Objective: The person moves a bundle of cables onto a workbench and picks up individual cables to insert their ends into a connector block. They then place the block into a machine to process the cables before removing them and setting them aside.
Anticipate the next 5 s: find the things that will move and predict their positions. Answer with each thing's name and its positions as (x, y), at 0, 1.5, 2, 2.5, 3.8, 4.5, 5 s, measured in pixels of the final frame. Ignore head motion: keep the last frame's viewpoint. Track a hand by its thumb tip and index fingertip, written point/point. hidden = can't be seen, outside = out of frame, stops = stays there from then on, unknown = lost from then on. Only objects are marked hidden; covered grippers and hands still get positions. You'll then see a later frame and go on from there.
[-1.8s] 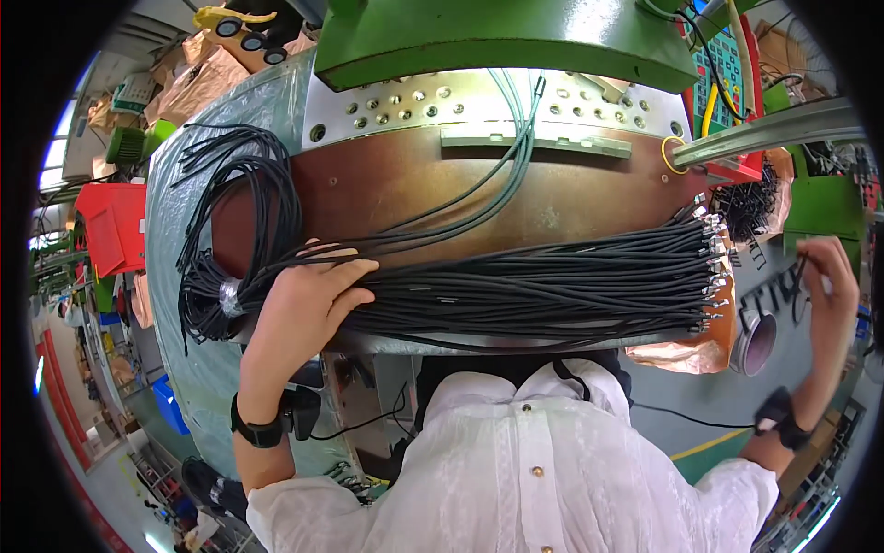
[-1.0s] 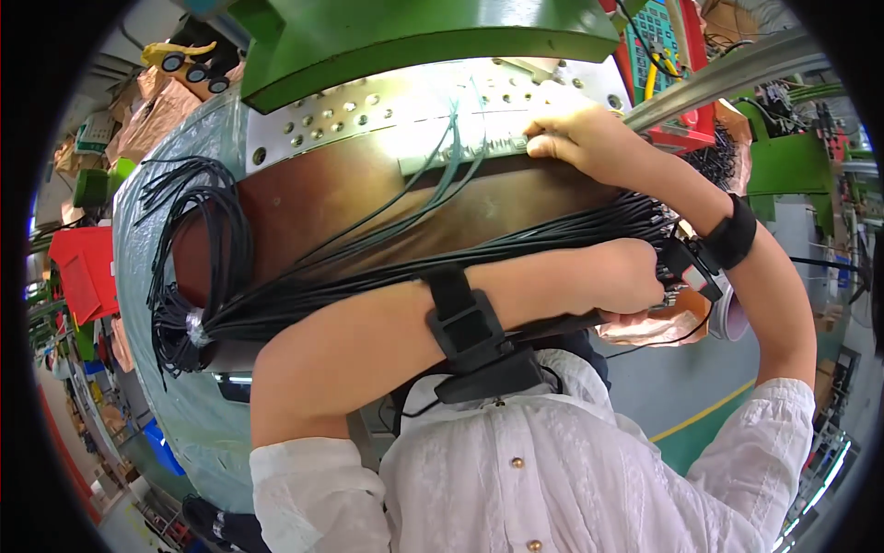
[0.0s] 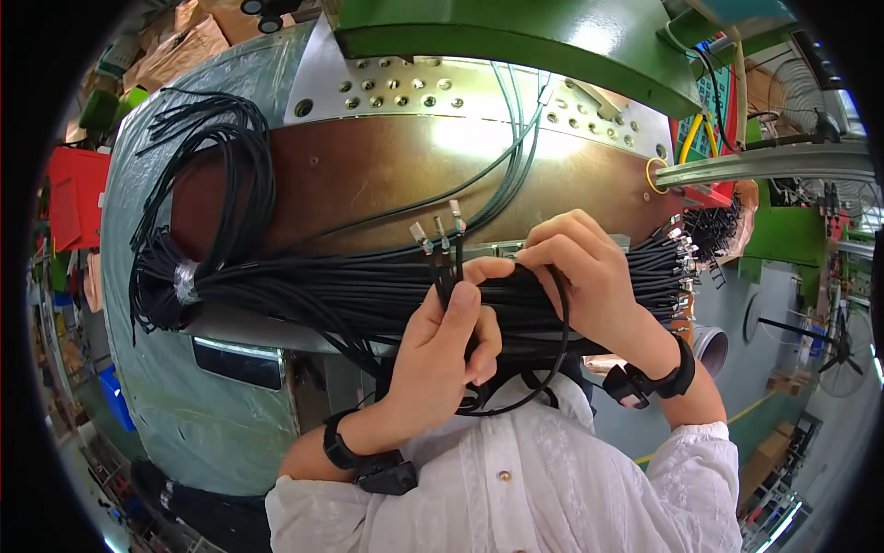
long metal connector block: (532, 250) (537, 244) (532, 244) (530, 244) (552, 250) stops
long metal connector block: hidden hidden hidden hidden hidden (528, 13) (503, 107)
bunch of four black cables: (477, 207) (477, 207) (477, 207) (477, 207) (471, 192) (463, 155) (98, 277)
bunch of four black cables: (463, 346) (549, 357) (551, 357) (553, 351) (569, 350) stops
left hand: (464, 280)/(503, 280) (556, 330)/(565, 341) (600, 302)/(587, 380) (604, 306)/(592, 380) (514, 82)/(534, 109) (489, 73)/(516, 114) unknown
right hand: (538, 273)/(530, 255) (601, 258)/(600, 248) (600, 279)/(587, 253) (598, 273)/(589, 247) (607, 65)/(608, 73) (599, 22)/(593, 42) (556, 122)/(559, 107)

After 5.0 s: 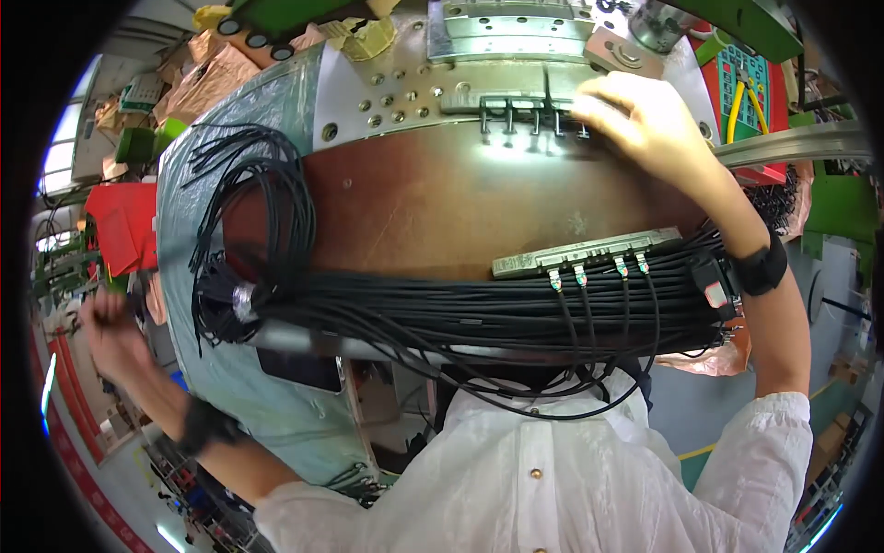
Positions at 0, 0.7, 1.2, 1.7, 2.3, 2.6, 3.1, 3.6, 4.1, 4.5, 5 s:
long metal connector block: (587, 252) (500, 9) (489, 9) hidden hidden hidden hidden hidden hidden hidden hidden
long metal connector block: (525, 104) (541, 151) (541, 151) (541, 151) (541, 151) (541, 151) (541, 151) (541, 151) (541, 151) (549, 152) (580, 231)
bunch of four black cables: (608, 359) (517, 193) (529, 189) (543, 192) (517, 215) stops
bunch of four black cables: hidden hidden hidden hidden hidden hidden hidden hidden (474, 282) (540, 280) (570, 341)
black plastic sprue: (532, 116) (545, 160) (545, 160) (545, 160) (545, 160) (545, 160) (545, 160) (545, 160) (699, 220) hidden hidden
left hand: (84, 298)/(102, 294) (517, 70)/(552, 113) (480, 19)/(471, 27) (489, 27)/(473, 6) (404, 276)/(430, 210) (410, 369)/(406, 353) (406, 346)/(399, 330) (572, 448)/(603, 369) (403, 299)/(401, 262) (625, 344)/(613, 308) (581, 340)/(605, 355)
right hand: (580, 114)/(582, 96) (531, 22)/(513, 4) (555, 18)/(553, 17) (564, 31)/(575, 15) (774, 238)/(770, 206) (670, 356)/(678, 331) (659, 330)/(668, 312) (645, 291)/(639, 260) (749, 252)/(737, 203) (613, 165)/(593, 126) (625, 241)/(605, 210)

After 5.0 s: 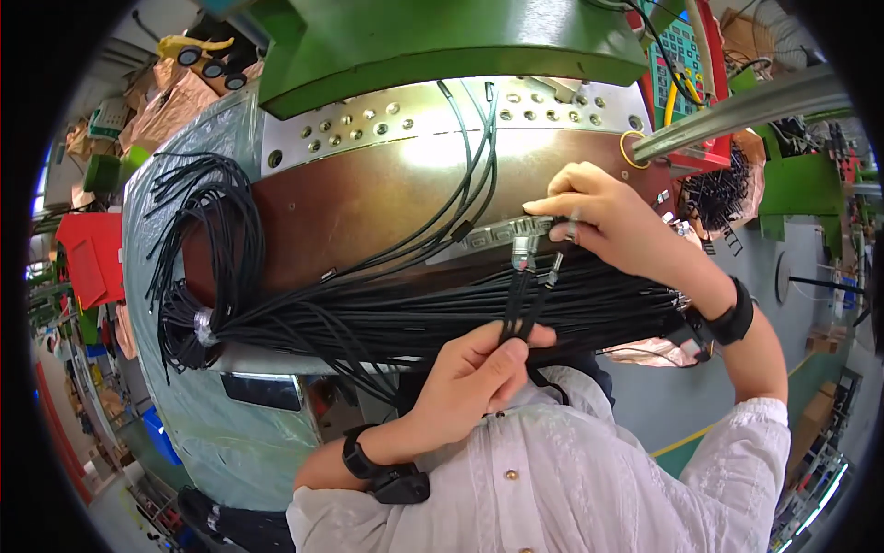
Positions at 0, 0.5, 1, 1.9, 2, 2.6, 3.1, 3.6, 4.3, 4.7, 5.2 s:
long metal connector block: (508, 231) (505, 247) (507, 250) (507, 253) (508, 252) (506, 250) (507, 254) (510, 247) (502, 249) (517, 254) (517, 254)
bunch of four black cables: (445, 224) (445, 224) (445, 224) (445, 224) (445, 224) (445, 224) (445, 224) (445, 224) (458, 182) (467, 162) (417, 212)
bunch of four black cables: (508, 339) (460, 351) (476, 365) (500, 360) (503, 361) (533, 350) (532, 366) (549, 362) (548, 359) (539, 360) (539, 360)
left hand: (519, 337)/(547, 350) (451, 309)/(485, 308) (468, 318)/(506, 342) (487, 315)/(540, 348) (493, 316)/(544, 352) (519, 319)/(526, 371) (565, 311)/(556, 383) (398, 146)/(417, 151) (471, 82)/(494, 101) (484, 85)/(502, 108) (413, 163)/(433, 196)
right hand: (561, 238)/(537, 210) (508, 249)/(498, 238) (501, 259)/(495, 250) (525, 253)/(527, 248) (530, 253)/(526, 245) (562, 247)/(561, 235) (573, 247)/(568, 239) (588, 248)/(588, 241) (596, 252)/(584, 241) (569, 40)/(573, 52) (489, 61)/(498, 70)

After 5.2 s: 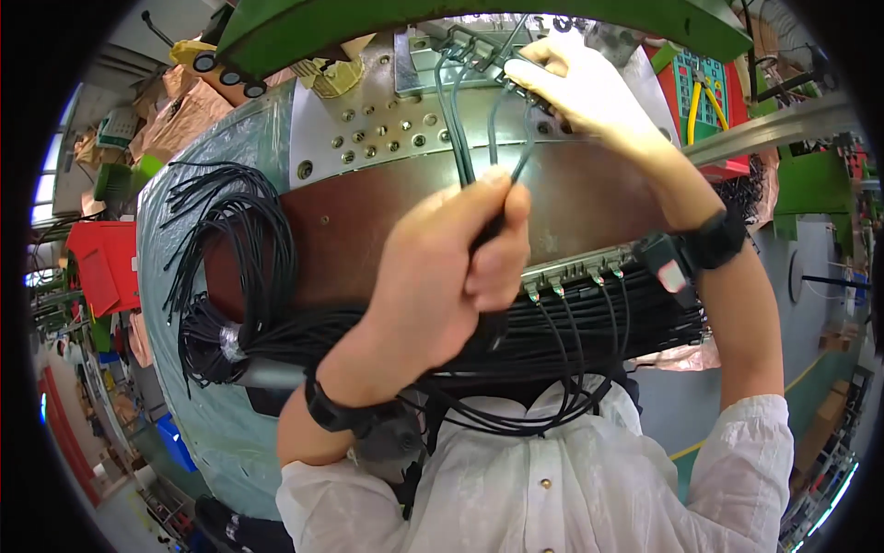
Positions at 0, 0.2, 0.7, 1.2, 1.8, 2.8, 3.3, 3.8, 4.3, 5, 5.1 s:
long metal connector block: (490, 62) (496, 123) (531, 177) (531, 177) (531, 177) (531, 177) (531, 177) (531, 177) (526, 173) (526, 165) (551, 175)
bunch of four black cables: (486, 228) (191, 356) hidden hidden hidden hidden hidden hidden hidden hidden hidden
bunch of four black cables: (587, 373) (587, 373) (577, 363) (483, 199) (521, 205) (518, 212) stops
black plastic sprue: (495, 69) (502, 126) (541, 189) (541, 189) (541, 189) (541, 189) (541, 189) (541, 189) (537, 186) hidden hidden
left hand: (483, 178)/(505, 214) (112, 315)/(128, 340) (513, 296)/(529, 312) (470, 32)/(487, 48) (459, 65)/(466, 33) (408, 397)/(400, 376) (413, 357)/(403, 338) (307, 416)/(298, 407) (532, 408)/(532, 352) (382, 293)/(381, 270) (365, 286)/(368, 268)
right hand: (538, 74)/(545, 83) (541, 129)/(541, 118) (586, 264)/(572, 243) (557, 27)/(554, 25) (529, 65)/(525, 40) (675, 344)/(684, 320) (659, 323)/(671, 301) (682, 394)/(681, 388) (592, 169)/(572, 146) (590, 179)/(580, 144) (595, 184)/(583, 153)

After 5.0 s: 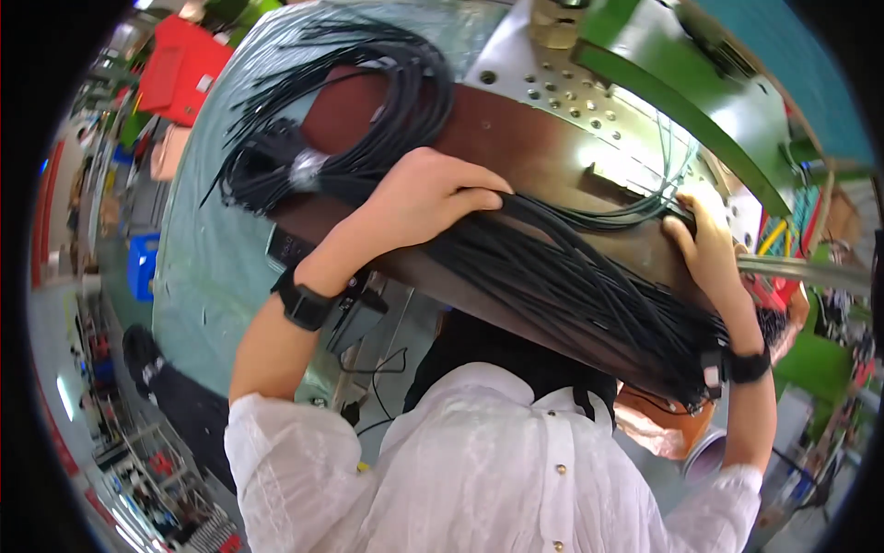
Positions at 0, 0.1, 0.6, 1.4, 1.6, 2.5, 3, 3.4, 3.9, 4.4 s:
long metal connector block: (646, 195) (659, 213) (670, 241) (650, 281) (644, 280) (650, 280) (657, 275) (644, 279) stops
bunch of four black cables: (552, 228) (562, 227) (646, 292) (583, 345) (583, 351) (607, 357) (628, 358) (624, 368) (629, 360) (640, 375)
left hand: (490, 216)/(498, 198) (486, 200)/(493, 189) (707, 400)/(680, 393) (593, 282)/(618, 303) (591, 285)/(610, 314) (617, 310)/(622, 349) (650, 326)/(648, 361) (662, 326)/(637, 377) (666, 324)/(645, 374) (651, 327)/(642, 327)
right hand: (677, 235)/(683, 206) (678, 241)/(680, 214) (682, 260)/(675, 234) (633, 290)/(636, 279) (629, 287)/(632, 276) (636, 309)/(638, 289) (671, 302)/(681, 288) (658, 300)/(667, 296) (667, 309)/(673, 301) (668, 316)/(680, 309)

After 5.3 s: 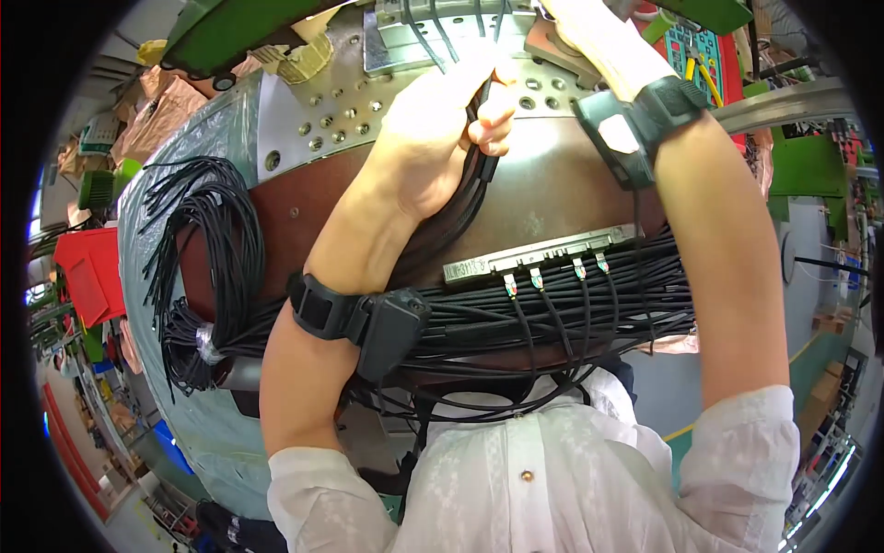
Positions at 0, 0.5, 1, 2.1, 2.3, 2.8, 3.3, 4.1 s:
long metal connector block: (456, 7) (451, 43) (494, 140) stops
bunch of four black cables: (477, 159) (439, 227) hidden hidden hidden hidden hidden hidden
bunch of four black cables: (564, 359) (564, 359) (564, 359) (468, 189) (479, 190) (482, 203) (488, 195) (488, 195)
black plastic sprue: hidden (457, 52) (500, 151) stops
left hand: (490, 57)/(518, 86) (442, 193)/(461, 252) (95, 297)/(133, 293) (416, 31)/(421, 6) (433, 35)/(441, 15) (428, 45)/(406, 32) (390, 410)/(409, 357) (365, 361)/(349, 339)
right hand: outside (489, 56)/(496, 62) (527, 186)/(521, 143) (506, 22)/(489, 7) (511, 37)/(506, 12) (505, 39)/(523, 25) (758, 235)/(765, 194) (612, 301)/(623, 274)

